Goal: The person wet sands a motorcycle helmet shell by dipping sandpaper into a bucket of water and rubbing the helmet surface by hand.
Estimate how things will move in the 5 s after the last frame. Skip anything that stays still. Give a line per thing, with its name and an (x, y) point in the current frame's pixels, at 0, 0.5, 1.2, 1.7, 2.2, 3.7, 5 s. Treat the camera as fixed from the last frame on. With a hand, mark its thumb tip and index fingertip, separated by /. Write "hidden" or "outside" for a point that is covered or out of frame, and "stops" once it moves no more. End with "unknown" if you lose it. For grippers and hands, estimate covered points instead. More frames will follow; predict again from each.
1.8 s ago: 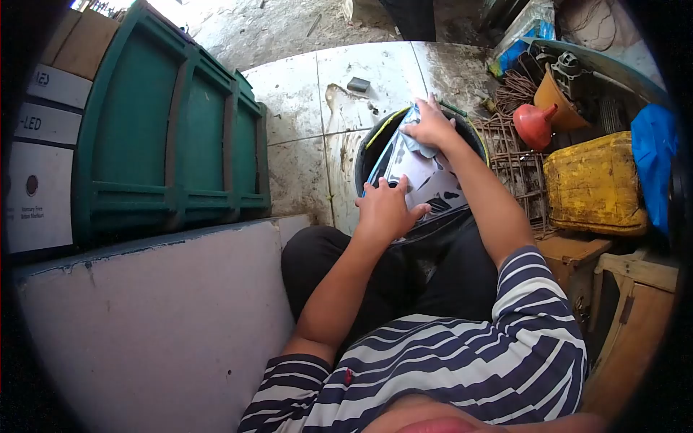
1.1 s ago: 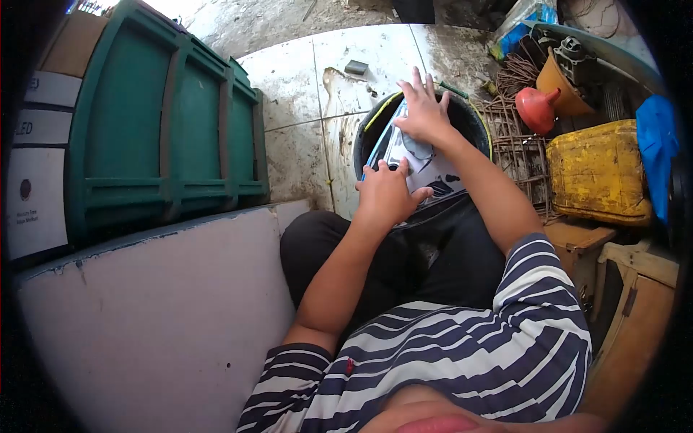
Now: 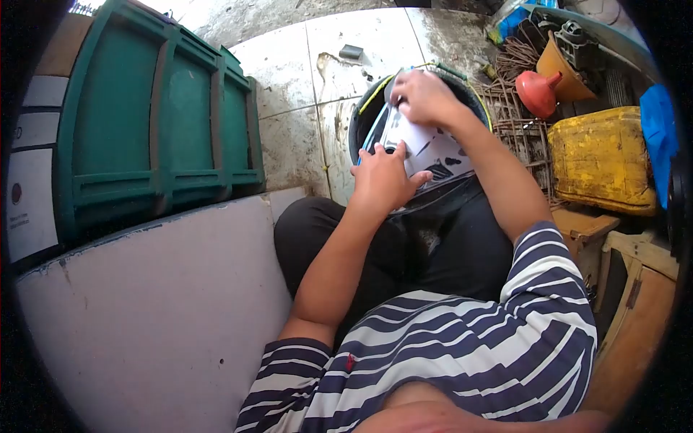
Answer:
small piece of sandpaper: (398, 95) (393, 109) (406, 86) (386, 101) (395, 96) (382, 97) (390, 81)
right hand: (408, 109)/(397, 102) (389, 118)/(387, 112) (400, 91)/(402, 87) (392, 111)/(388, 94) (400, 103)/(401, 93) (391, 93)/(394, 88) (396, 79)/(399, 75)

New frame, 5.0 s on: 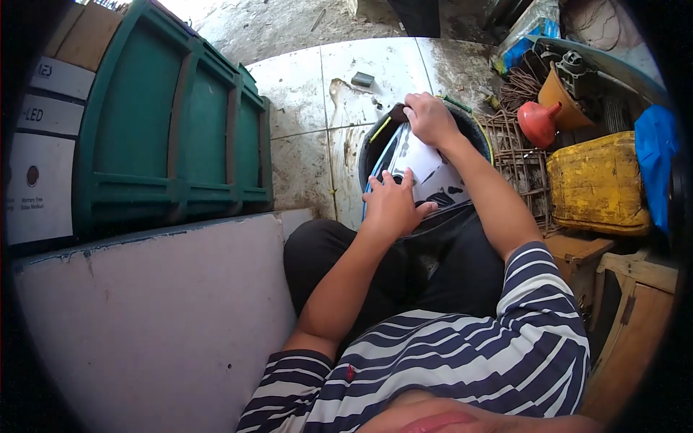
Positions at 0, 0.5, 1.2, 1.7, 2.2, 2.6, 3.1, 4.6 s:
small piece of sandpaper: (400, 113) (396, 119) (402, 110) (399, 114) (390, 130) (407, 108) (401, 120) (399, 123)
right hand: (405, 111)/(408, 107) (403, 117)/(406, 111) (407, 109)/(408, 105) (406, 112)/(407, 108) (399, 125)/(402, 122) (413, 109)/(415, 103) (408, 120)/(411, 115) (405, 122)/(407, 120)

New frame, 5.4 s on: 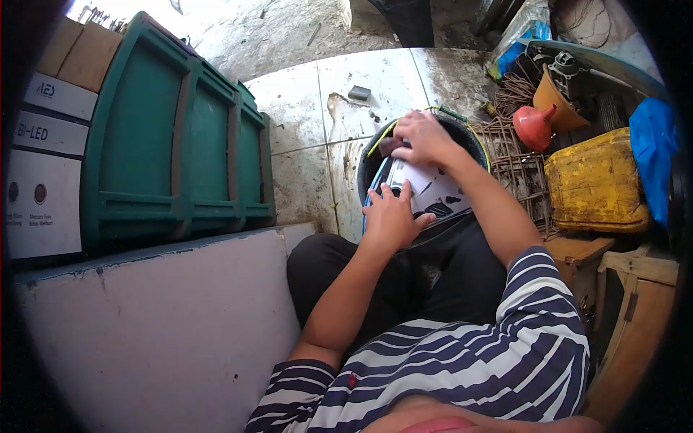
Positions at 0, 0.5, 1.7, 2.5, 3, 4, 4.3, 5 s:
small piece of sandpaper: (390, 146) (385, 152) (397, 135) (391, 145) (388, 154) (409, 121) (411, 117) (405, 124)
right hand: (398, 153)/(400, 141) (399, 153)/(396, 146) (405, 140)/(402, 135) (399, 146)/(396, 141) (402, 157)/(396, 151) (417, 137)/(410, 132) (421, 129)/(418, 128) (413, 130)/(417, 127)

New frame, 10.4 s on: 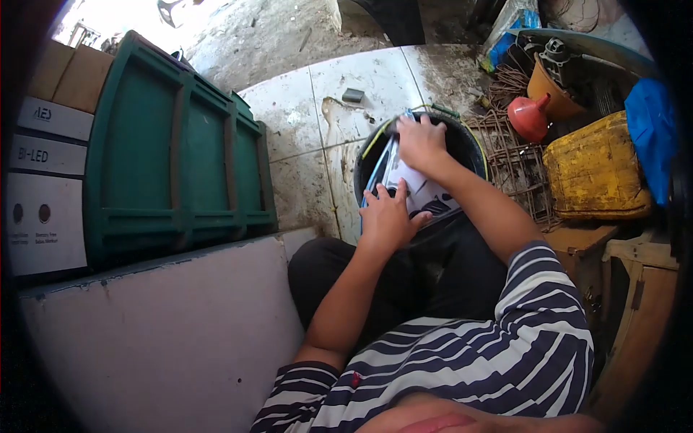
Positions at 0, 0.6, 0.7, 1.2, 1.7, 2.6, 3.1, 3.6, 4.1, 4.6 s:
small piece of sandpaper: (393, 128) (395, 122) (399, 112) (399, 114) (399, 120) (396, 121) (397, 117) (403, 120) (387, 122) (394, 125)
right hand: (405, 134)/(405, 128) (406, 130)/(408, 125) (410, 124)/(409, 119) (411, 125)/(409, 117) (411, 131)/(408, 121) (409, 129)/(407, 119) (406, 125)/(406, 114) (410, 131)/(411, 125) (401, 130)/(399, 123) (407, 137)/(408, 121)

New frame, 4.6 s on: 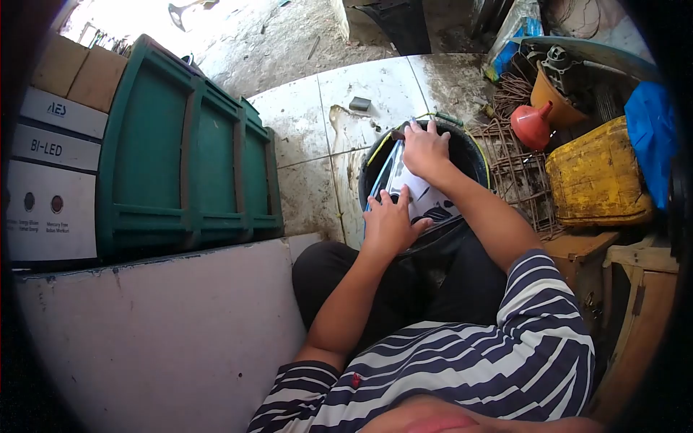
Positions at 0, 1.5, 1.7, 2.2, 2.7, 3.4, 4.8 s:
small piece of sandpaper: (398, 133) (403, 121) (401, 121) (398, 129) (400, 129) (409, 118) (401, 125)
right hand: (411, 145)/(412, 130) (412, 132)/(412, 125) (410, 131)/(409, 121) (410, 137)/(410, 132) (411, 136)/(414, 130) (419, 128)/(420, 124) (411, 135)/(410, 125)

